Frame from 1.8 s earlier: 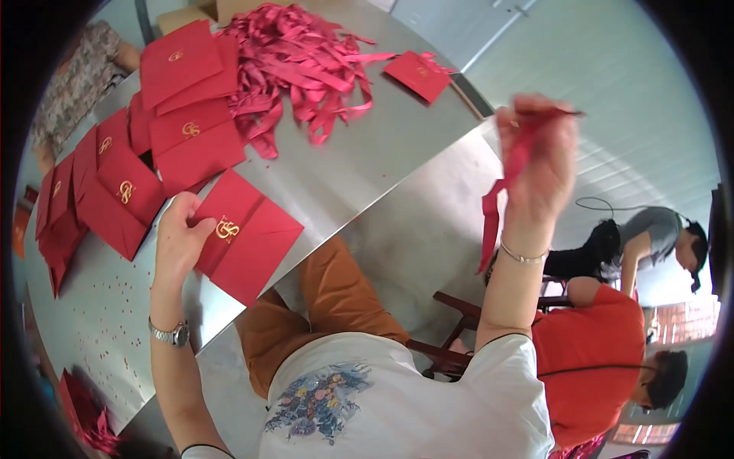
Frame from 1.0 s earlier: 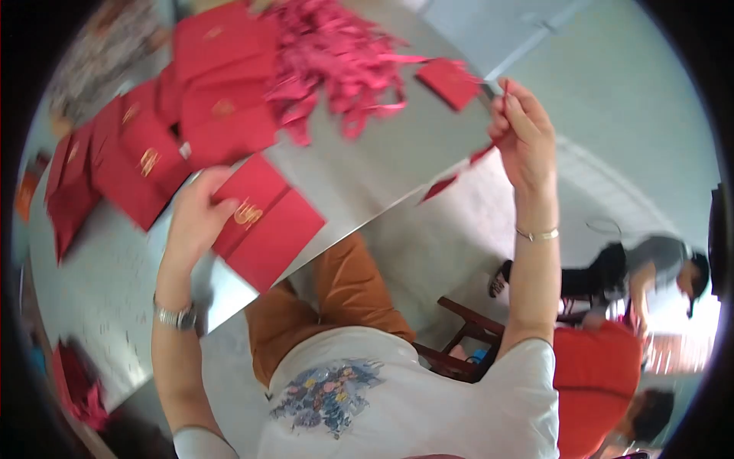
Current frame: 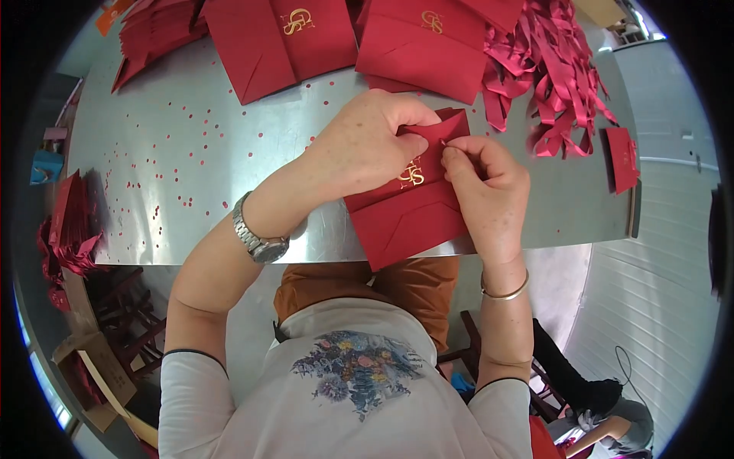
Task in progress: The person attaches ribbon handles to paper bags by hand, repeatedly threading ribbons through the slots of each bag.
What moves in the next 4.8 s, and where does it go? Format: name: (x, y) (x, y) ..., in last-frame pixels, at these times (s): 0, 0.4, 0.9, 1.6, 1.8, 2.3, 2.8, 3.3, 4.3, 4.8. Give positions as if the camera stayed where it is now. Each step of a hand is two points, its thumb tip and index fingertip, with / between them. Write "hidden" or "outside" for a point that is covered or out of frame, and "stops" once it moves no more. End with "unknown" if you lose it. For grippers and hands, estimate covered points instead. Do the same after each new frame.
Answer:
red paper bag with gold logo: (411, 193) (408, 199) (414, 202) (402, 225) (405, 224) (407, 205) (402, 182) (392, 183) (410, 201) (407, 204)
pink satin ribbon: (444, 145) (437, 148) (433, 149) (427, 151) (432, 157) (475, 180) (490, 194) (503, 206) (449, 143) (456, 151)
left hand: (419, 144)/(431, 131) (413, 151)/(428, 135) (417, 143)/(428, 136) (376, 108)/(383, 105) (364, 132)/(371, 113) (373, 149)/(369, 141) (366, 129)/(361, 127) (358, 128)/(355, 127) (380, 159)/(381, 151) (377, 161)/(380, 155)
right hand: (448, 152)/(450, 147) (443, 150)/(442, 149) (435, 151)/(446, 133) (441, 179)/(453, 161) (443, 181)/(454, 162) (484, 202)/(491, 172) (533, 280)/(535, 251) (554, 340)/(567, 263) (426, 172)/(419, 168) (406, 171)/(409, 170)

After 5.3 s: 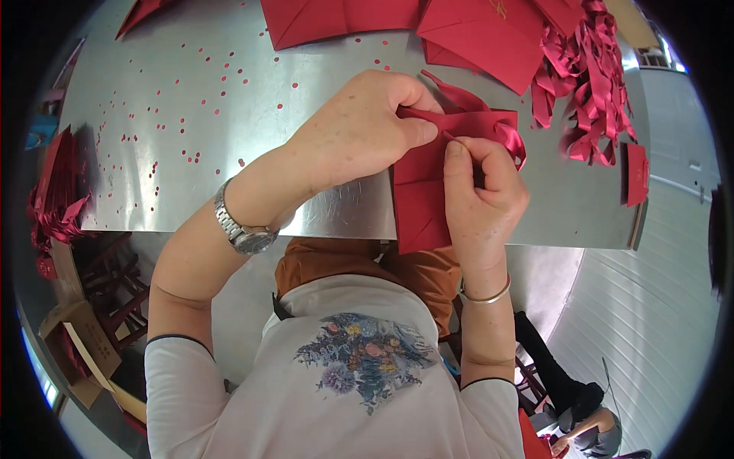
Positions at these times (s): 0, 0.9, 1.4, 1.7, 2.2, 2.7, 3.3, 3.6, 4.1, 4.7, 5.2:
red paper bag with gold logo: (451, 180) (449, 179) (450, 178) (449, 179) (453, 180) (453, 179) (460, 172) (463, 170) (465, 173) (449, 155) (444, 153)
pink satin ribbon: (510, 139) (507, 138) (508, 139) (507, 140) (509, 140) (508, 137) (507, 128) (515, 128) (505, 124) (463, 185) (432, 133)
left hand: (424, 131)/(426, 125) (415, 133)/(424, 120) (413, 140)/(419, 124) (412, 137)/(418, 121) (416, 133)/(417, 114) (414, 129)/(419, 116) (417, 125)/(430, 110) (426, 108)/(436, 114) (402, 136)/(411, 132) (369, 112)/(372, 112) (314, 53)/(341, 28)
right hand: (449, 144)/(456, 146) (445, 147)/(451, 151) (441, 144)/(447, 150) (439, 143)/(447, 158) (445, 141)/(450, 148) (439, 132)/(447, 147) (433, 130)/(446, 144) (441, 141)/(450, 147) (438, 155)/(447, 165) (458, 197)/(508, 159) (447, 199)/(496, 154)

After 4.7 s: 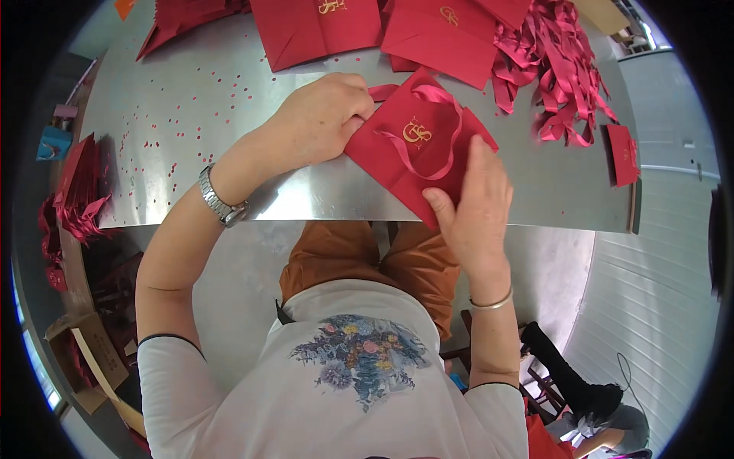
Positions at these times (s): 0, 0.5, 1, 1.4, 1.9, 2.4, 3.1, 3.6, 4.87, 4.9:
red paper bag with gold logo: (421, 147) (419, 148) (415, 149) (422, 154) (419, 154) (415, 155) (414, 155) (420, 155) (391, 153) (390, 152)
pink satin ribbon: (438, 173) (403, 129) (402, 133) (400, 139) (405, 145) (391, 125) (387, 124) (389, 126) (291, 86) (288, 88)
left hand: (351, 118)/(353, 118) (303, 73)/(322, 52) (375, 91)/(375, 88) (374, 93)/(369, 91) (364, 79)/(359, 77) (323, 130)/(342, 122) (318, 110)/(322, 107) (368, 174)/(352, 158) (386, 123)/(377, 90) (382, 123)/(373, 90)
right hand: (435, 184)/(475, 144) (427, 189)/(466, 143) (441, 111)/(456, 106) (426, 105)/(438, 99) (437, 161)/(453, 133) (435, 161)/(451, 133) (431, 159)/(447, 131) (438, 158)/(454, 130) (503, 110)/(506, 104) (502, 118)/(507, 115)

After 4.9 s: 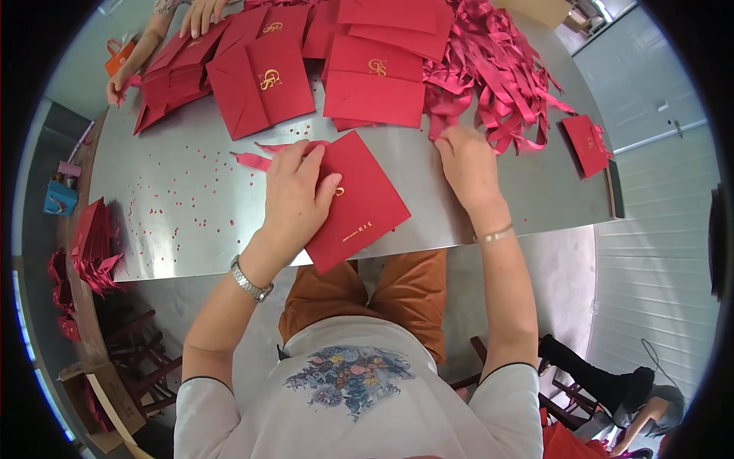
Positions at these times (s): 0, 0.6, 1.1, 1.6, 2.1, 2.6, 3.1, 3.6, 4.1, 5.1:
red paper bag with gold logo: (345, 200) (358, 207) (356, 208) (362, 213) (360, 217) (357, 225) (362, 236) (363, 241) (352, 226) (359, 209)
pink satin ribbon: (255, 160) (275, 146) (279, 148) (286, 154) (288, 156) (280, 155) (278, 156) (317, 186) (319, 150) (328, 134)
pink satin ribbon: (439, 122) (469, 152) (444, 144) (436, 142) (432, 133) (433, 140) (438, 146) (396, 195) (402, 196) (443, 196)
left hand: (334, 176)/(322, 149) (350, 174)/(347, 146) (357, 176)/(354, 154) (362, 176)/(371, 161) (359, 181)/(369, 165) (355, 158)/(364, 151) (363, 174)/(364, 169) (307, 154)/(312, 141) (314, 191)/(311, 189) (316, 176)/(322, 171)
right hand: (444, 145)/(449, 141) (486, 197)/(493, 183) (399, 187)/(402, 181) (384, 172)/(388, 169) (381, 168)/(386, 166) (375, 183)/(388, 169) (376, 191)/(388, 174) (385, 202)/(394, 181) (408, 211)/(417, 168) (515, 274)/(515, 221)

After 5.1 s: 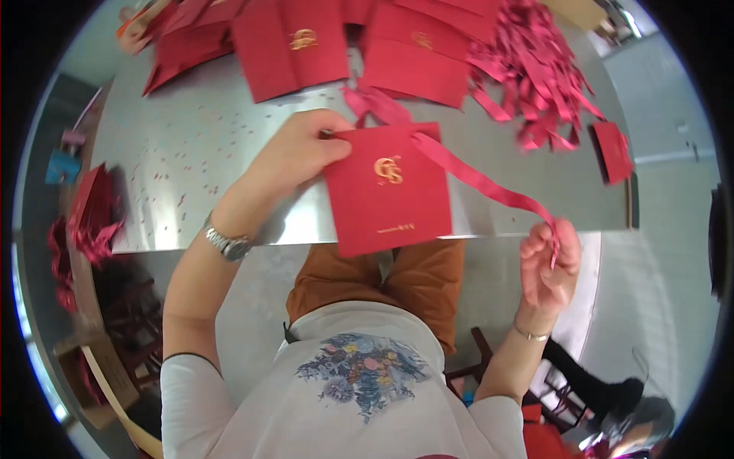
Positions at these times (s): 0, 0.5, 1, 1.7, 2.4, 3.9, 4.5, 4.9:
red paper bag with gold logo: (388, 188) (404, 194) (402, 195) (405, 194) (410, 176) (407, 163) stops
pink satin ribbon: (358, 106) (348, 107) (341, 112) (339, 111) (329, 100) (313, 122) stops
pink satin ribbon: (482, 184) (433, 151) (426, 142) (420, 137) (434, 128) (438, 167) (429, 189) (385, 143)
left hand: (344, 149)/(350, 144) (358, 159)/(366, 149) (358, 166)/(361, 155) (358, 170)/(362, 163) (356, 144)/(373, 136) (348, 154)/(352, 149) (344, 156)/(347, 153) (271, 111)/(273, 108)
right hand: (546, 273)/(552, 219) (394, 185)/(391, 179) (386, 172)/(387, 173) (385, 165)/(388, 172) (380, 158)/(391, 165) (437, 161)/(439, 187) (440, 166)/(419, 166) (423, 183)/(422, 169)

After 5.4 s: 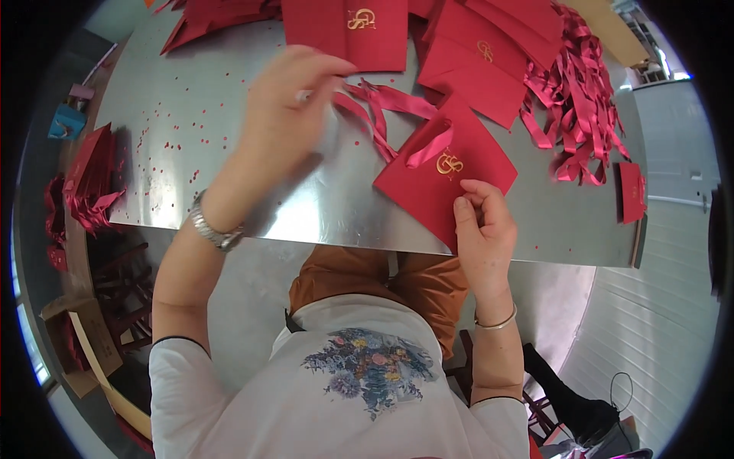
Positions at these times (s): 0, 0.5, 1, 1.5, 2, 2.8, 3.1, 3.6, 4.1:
red paper bag with gold logo: (446, 171) (441, 170) (438, 166) (436, 158) (534, 207) (633, 189) stops
pink satin ribbon: (377, 115) (377, 115) (377, 115) (427, 105) hidden hidden hidden hidden hidden
pink satin ribbon: (431, 145) (413, 144) (410, 142) (421, 124) (563, 171) (647, 189) stops
red paper bag with gold logo: (474, 69) (474, 69) (474, 69) (474, 69) (474, 69) (474, 69) (475, 63) (446, 141) (443, 164)
left hand: (336, 83)/(347, 62) (392, 100)/(396, 97) (372, 85)/(371, 77) (370, 158)/(360, 149) (459, 154)/(457, 127) (441, 222)/(449, 217) (452, 230)/(462, 223) (442, 232)/(459, 225) (437, 144)/(437, 112)
right hand: (458, 199)/(463, 185) (444, 202)/(453, 184) (440, 201)/(453, 185) (439, 200)/(452, 188) (571, 245)/(570, 230) (588, 214)/(593, 203) (516, 117)/(530, 104) (475, 166)/(505, 129) (514, 111)/(520, 111)

